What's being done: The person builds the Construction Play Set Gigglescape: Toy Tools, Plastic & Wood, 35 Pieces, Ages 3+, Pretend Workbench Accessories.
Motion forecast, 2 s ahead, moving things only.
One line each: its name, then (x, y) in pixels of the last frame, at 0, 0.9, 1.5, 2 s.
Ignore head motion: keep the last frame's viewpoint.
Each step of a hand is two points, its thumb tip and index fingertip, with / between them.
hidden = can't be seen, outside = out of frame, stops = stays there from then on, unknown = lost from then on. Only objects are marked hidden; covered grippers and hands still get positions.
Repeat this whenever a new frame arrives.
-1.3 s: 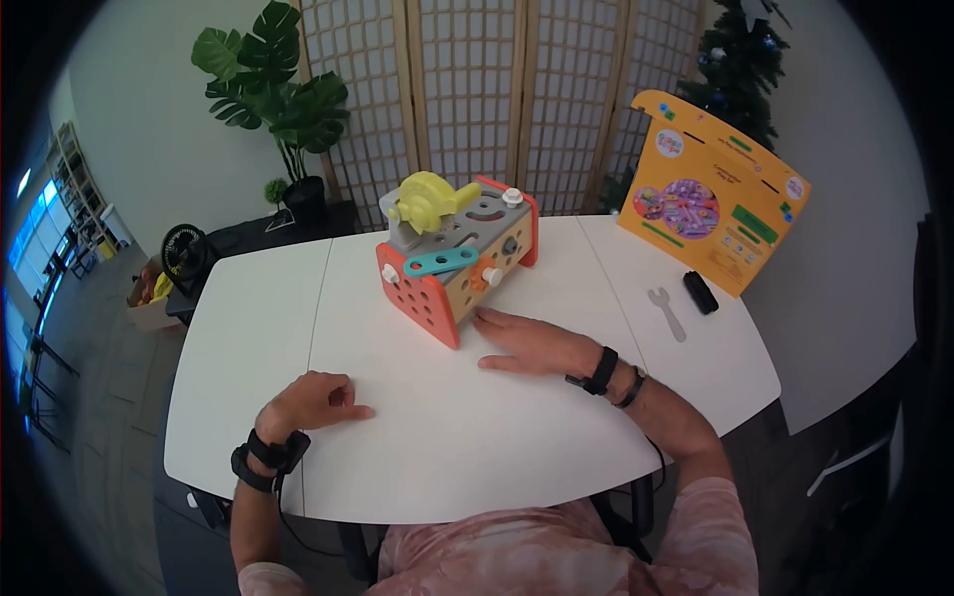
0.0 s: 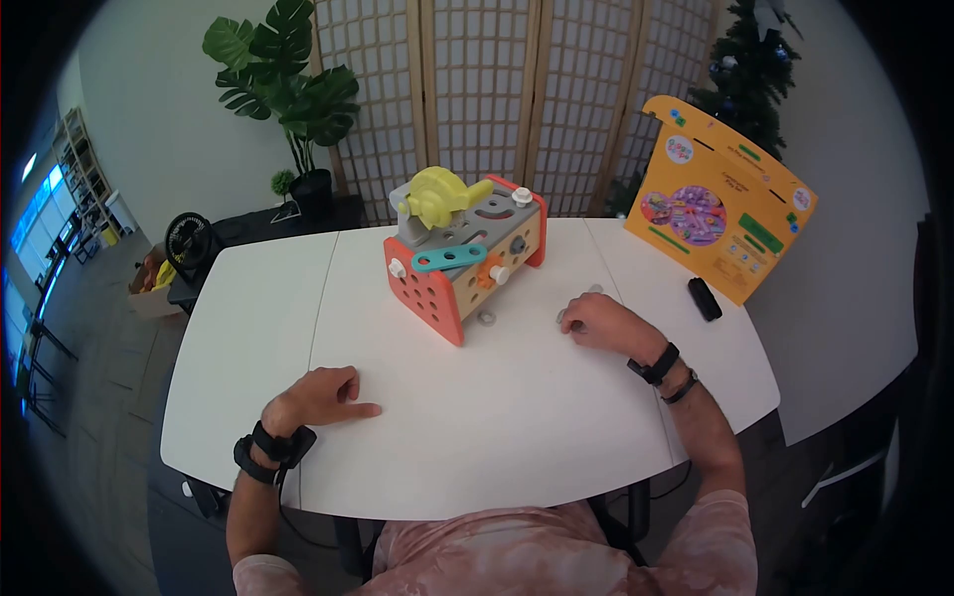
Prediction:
gray toy wrench: (578, 305) (516, 295) stops
right hand: (576, 333)/(571, 327) (538, 303)/(536, 296) stops

